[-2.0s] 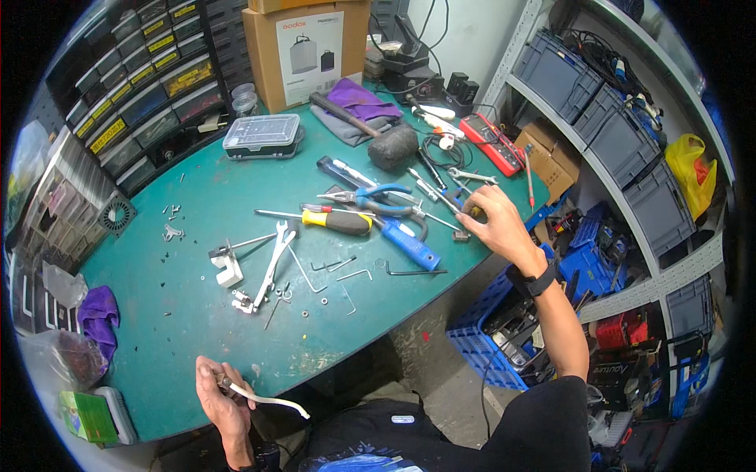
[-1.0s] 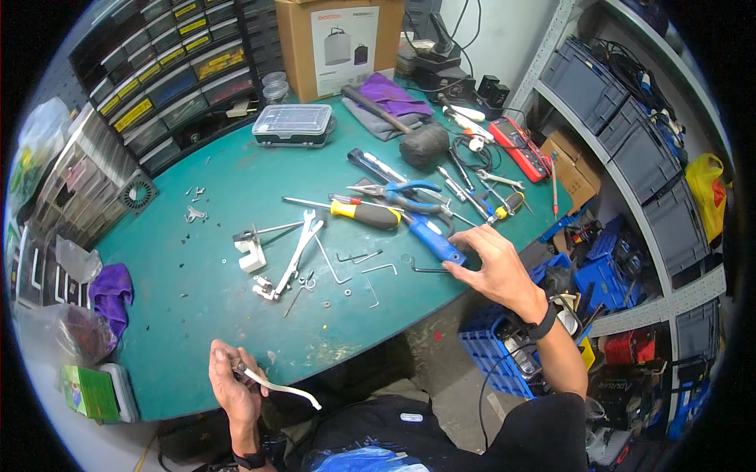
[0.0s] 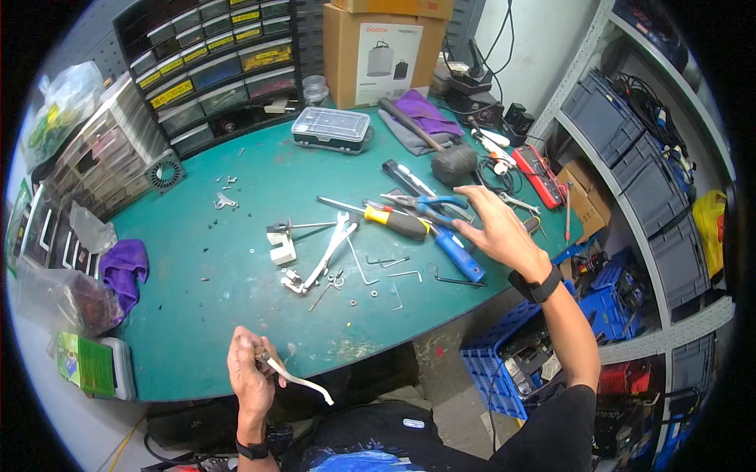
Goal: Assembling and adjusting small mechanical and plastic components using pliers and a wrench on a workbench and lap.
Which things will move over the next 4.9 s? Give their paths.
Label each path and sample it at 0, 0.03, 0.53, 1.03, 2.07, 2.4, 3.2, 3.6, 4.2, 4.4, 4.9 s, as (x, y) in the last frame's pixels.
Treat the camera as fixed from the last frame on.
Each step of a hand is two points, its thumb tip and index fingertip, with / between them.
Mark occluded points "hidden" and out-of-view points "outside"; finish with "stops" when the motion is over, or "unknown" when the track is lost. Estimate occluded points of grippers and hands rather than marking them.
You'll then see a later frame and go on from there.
white curved tube with brass fitting: (293, 378) (292, 378) (292, 378) (294, 377) (296, 381) (291, 380) (283, 376) (283, 379) (273, 377) (273, 377) (275, 383)
blue-handled pliers: (428, 204) (428, 204) (430, 206) (529, 210) (475, 245) (475, 216) hidden hidden (475, 221) stops
silver open-end wrench: (335, 237) (335, 237) (335, 237) (335, 237) (335, 237) (335, 237) (345, 246) (352, 240) (261, 311) (252, 314) (254, 318)
white tube with brass fitting and dark end cap: (323, 262) (323, 262) (323, 262) (323, 262) (323, 262) (323, 262) (346, 261) (357, 257) (317, 275) stops
left hand: (240, 332)/(256, 350) (239, 332)/(256, 350) (240, 332)/(258, 348) (240, 332)/(259, 351) (255, 335)/(267, 353) (247, 331)/(262, 347) (243, 327)/(260, 342) (244, 328)/(260, 344) (223, 315)/(242, 345) (225, 317)/(249, 338) (231, 316)/(252, 334)
right hand: (459, 225)/(462, 191) (456, 225)/(458, 190) (450, 229)/(449, 193) (541, 224)/(511, 213) (473, 257)/(482, 239) (486, 211)/(488, 194) (356, 229)/(346, 224) (362, 228)/(350, 223) (267, 305)/(266, 294) (262, 305)/(260, 296) (261, 312)/(261, 303)

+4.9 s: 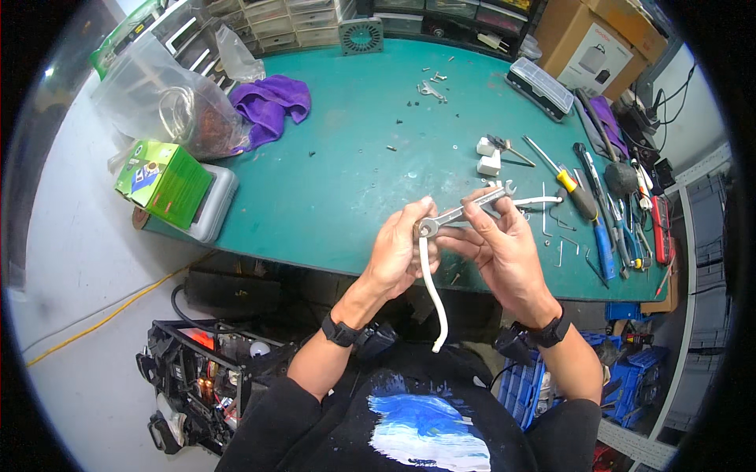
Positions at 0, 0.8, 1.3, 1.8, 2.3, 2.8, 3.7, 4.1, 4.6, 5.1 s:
white curved tube with brass fitting: (430, 283) (430, 284) (425, 285) (446, 287) (414, 292) (434, 295) (448, 293) (385, 324) (432, 311) (469, 303)
silver open-end wrench: (469, 208) (454, 238) (447, 241) (454, 248) (454, 252) (469, 255) (513, 272) (453, 274) (537, 211) (521, 284)
left hand: (420, 196)/(431, 224) (423, 194)/(426, 230) (421, 193)/(425, 227) (436, 201)/(450, 232) (438, 210)/(442, 242) (441, 220)/(449, 257) (432, 289)/(429, 279) (376, 290)/(372, 296) (431, 290)/(424, 276) (472, 269)/(460, 255)
right hand: (478, 205)/(470, 198) (461, 242)/(461, 261) (451, 244)/(452, 263) (455, 249)/(456, 266) (459, 259)/(456, 262) (471, 258)/(498, 267) (510, 288)/(512, 294) (461, 286)/(463, 271) (526, 225)/(535, 214) (523, 290)/(522, 279)

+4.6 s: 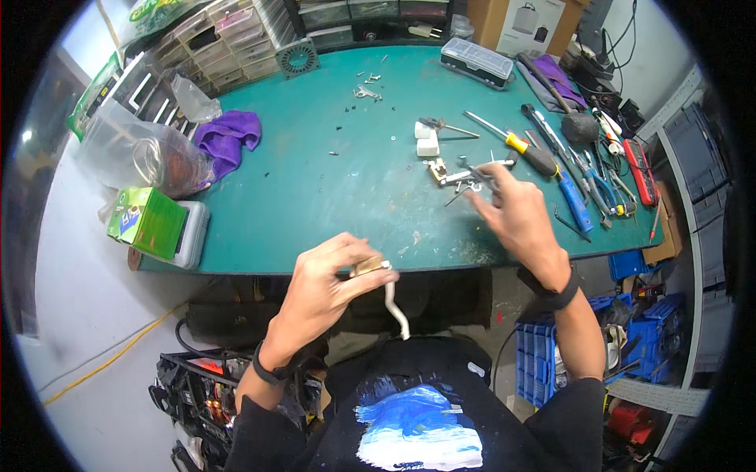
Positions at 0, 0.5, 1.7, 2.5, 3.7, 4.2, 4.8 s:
white curved tube with brass fitting: (389, 295) (432, 283) (434, 285) (419, 289) (422, 287) (421, 253) (416, 252)
silver open-end wrench: (482, 178) (480, 254) (441, 229) (436, 238) (443, 255) (454, 271) (454, 264)
left hand: (384, 275)/(374, 262) (429, 249)/(413, 238) (420, 256)/(412, 235) (409, 263)/(417, 227) (426, 245)/(406, 244) (432, 238)/(435, 248) (428, 225)/(423, 247)
right hand: (474, 195)/(483, 182) (484, 259)/(482, 249) (452, 219)/(464, 217) (442, 246)/(459, 246) (452, 273)/(463, 276) (460, 292)/(460, 283) (458, 287)/(460, 278)

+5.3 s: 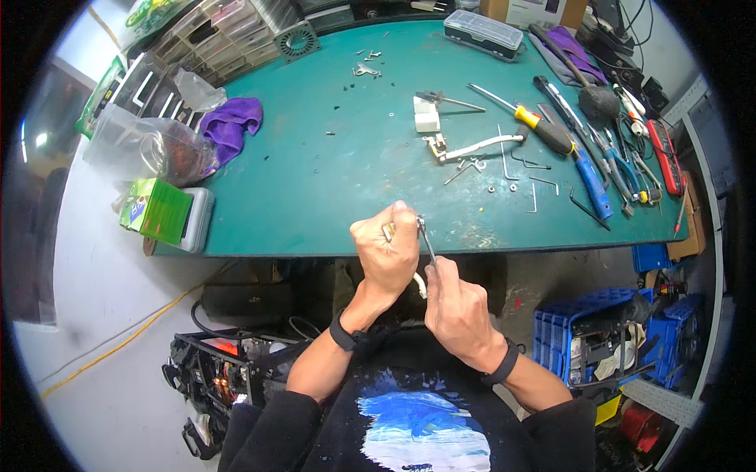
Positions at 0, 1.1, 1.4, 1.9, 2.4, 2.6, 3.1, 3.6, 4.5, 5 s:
white curved tube with brass fitting: (412, 269) (413, 314) (414, 316) (454, 283) (467, 281) (465, 285) (465, 267) (474, 271) (481, 299) (487, 297)
silver open-end wrench: (430, 249) (475, 236) (467, 242) (467, 243) (504, 243) (503, 245) (550, 240) (557, 250) (525, 273) (526, 287)
left hand: (403, 203)/(409, 231) (451, 247)/(464, 284) (457, 285)/(463, 291) (454, 293)/(452, 287) (462, 295)/(459, 282) (455, 296)/(454, 281) (421, 292)/(419, 266) (404, 277)/(414, 265) (483, 290)/(488, 271) (467, 297)/(463, 270)
right hand: (426, 276)/(433, 268) (452, 260)/(449, 251) (453, 263)/(450, 253) (459, 257)/(448, 243) (483, 244)/(479, 245) (486, 249)/(479, 247) (538, 244)/(531, 236) (541, 249)/(537, 246) (491, 296)/(505, 262) (479, 309)/(492, 289)

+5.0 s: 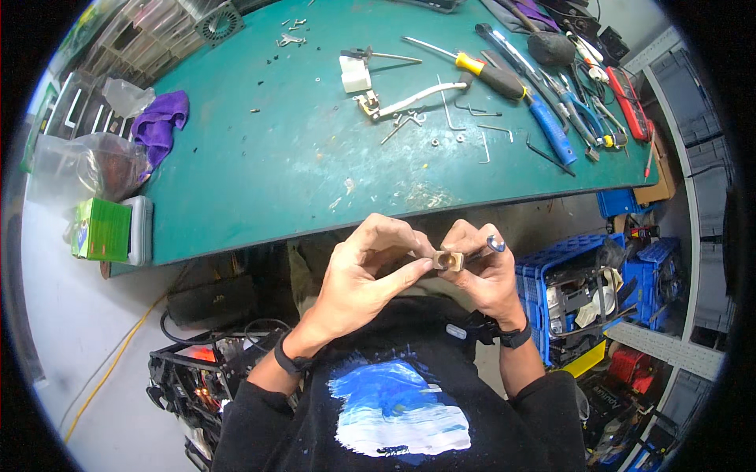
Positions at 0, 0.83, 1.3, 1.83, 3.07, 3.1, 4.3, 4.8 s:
white curved tube with brass fitting: (446, 262) (427, 286) (428, 297) (450, 298) (427, 256) (427, 256) (423, 287) (406, 298)
silver open-end wrench: (489, 247) (470, 227) (462, 230) (462, 228) (477, 251) (477, 251) (473, 239) (427, 257)
left hand: (423, 265)/(415, 236) (429, 249)/(428, 223) (425, 242)/(427, 223) (426, 240)/(427, 228) (414, 267)/(411, 236) (414, 267)/(411, 236) (392, 217)/(400, 252) (394, 210)/(403, 254)
right hand: (440, 276)/(450, 252) (456, 236)/(444, 236) (456, 232)/(436, 238) (456, 229)/(431, 237) (438, 266)/(433, 242) (438, 267)/(433, 241) (456, 245)/(439, 254) (431, 262)/(430, 261)

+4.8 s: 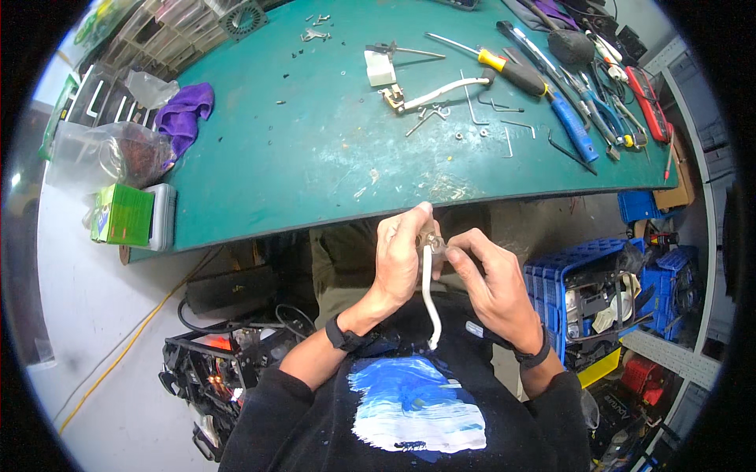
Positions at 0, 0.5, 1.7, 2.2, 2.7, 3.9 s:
white curved tube with brass fitting: (426, 290) (437, 279) (440, 283) (465, 271) (439, 251) (419, 244)
silver open-end wrench: (449, 250) (450, 250) (449, 253) (469, 231) (457, 219) (442, 228)
left hand: (418, 202)/(426, 246) (407, 199)/(427, 238) (408, 215)/(430, 244) (450, 204)/(432, 202) (451, 179)/(435, 161) (503, 167)/(484, 140)
right hand: (453, 255)/(453, 254) (451, 259)/(450, 251) (452, 261)/(454, 253) (470, 238)/(469, 243) (461, 226)/(459, 225) (449, 233)/(445, 228)

